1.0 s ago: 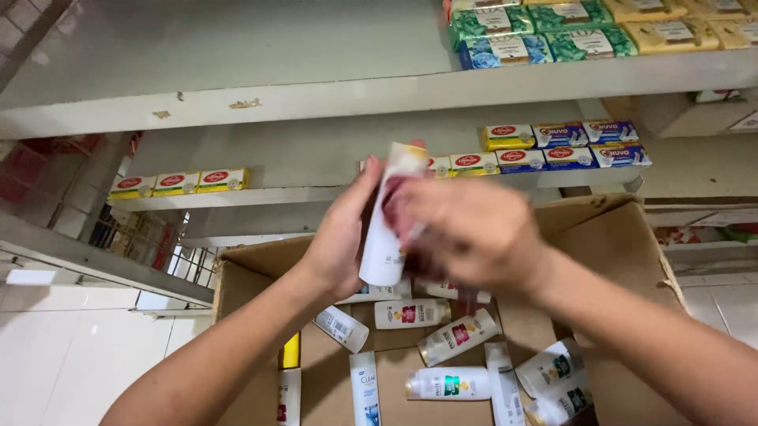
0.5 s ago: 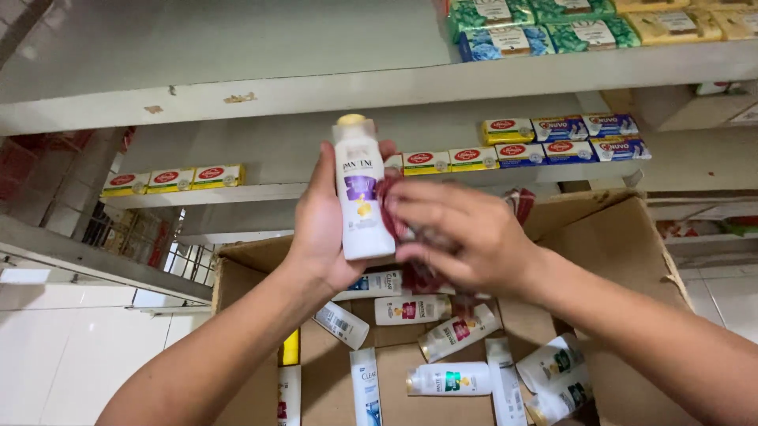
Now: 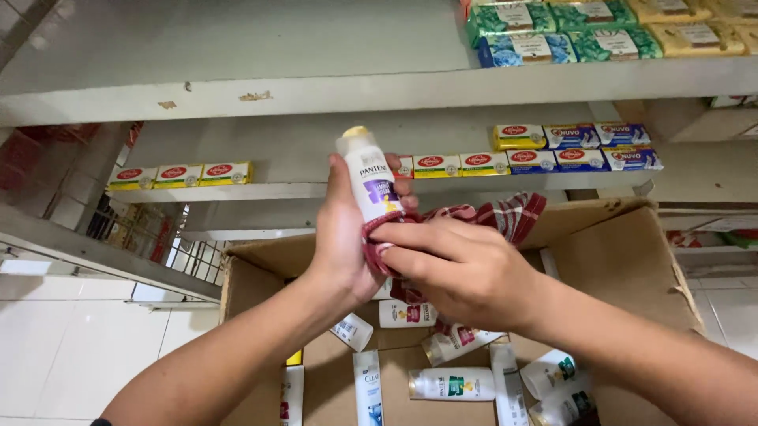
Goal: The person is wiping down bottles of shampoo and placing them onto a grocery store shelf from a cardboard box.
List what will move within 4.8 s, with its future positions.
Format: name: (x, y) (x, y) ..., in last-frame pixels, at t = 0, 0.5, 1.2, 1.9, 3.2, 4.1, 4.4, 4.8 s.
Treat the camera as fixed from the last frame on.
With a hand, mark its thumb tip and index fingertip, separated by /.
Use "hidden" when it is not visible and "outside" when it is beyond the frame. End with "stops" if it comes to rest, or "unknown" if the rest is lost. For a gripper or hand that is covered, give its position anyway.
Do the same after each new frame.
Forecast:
white Pantene bottle with purple label: (377, 196) (414, 226) (428, 246) (403, 240) (382, 182) (376, 163) (400, 203) (403, 165)
red and white checkered cloth: (456, 225) (461, 231) (482, 255) (483, 256) (432, 268) (423, 227) (438, 248) (431, 243)
left hand: (329, 158)/(391, 165) (377, 173)/(428, 183) (420, 196)/(432, 201) (403, 166)/(431, 178) (351, 146)/(394, 129) (342, 144)/(363, 110) (366, 161)/(439, 145) (374, 156)/(450, 149)
right hand: (410, 270)/(390, 250) (428, 219)/(456, 143) (430, 223)/(448, 171) (435, 233)/(432, 159) (389, 271)/(399, 174) (376, 301)/(362, 215) (412, 192)/(408, 105) (409, 254)/(366, 219)

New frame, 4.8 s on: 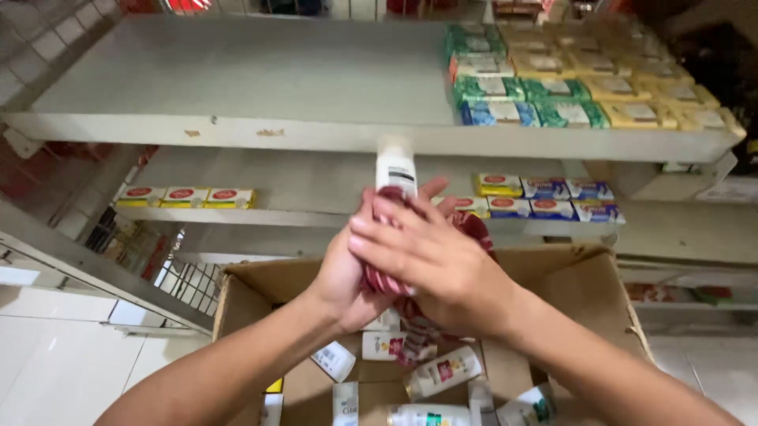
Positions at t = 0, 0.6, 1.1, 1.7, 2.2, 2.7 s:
white Pantene bottle with purple label: (397, 195) (401, 179) (281, 67) outside outside outside
red and white checkered cloth: (420, 266) (566, 84) (548, 59) stops
left hand: (372, 186)/(439, 183) (398, 217)/(386, 131) (327, 149)/(247, 62) outside outside outside
right hand: (400, 277)/(362, 242) (619, 8)/(624, 3) (330, 120)/(317, 83) outside outside outside

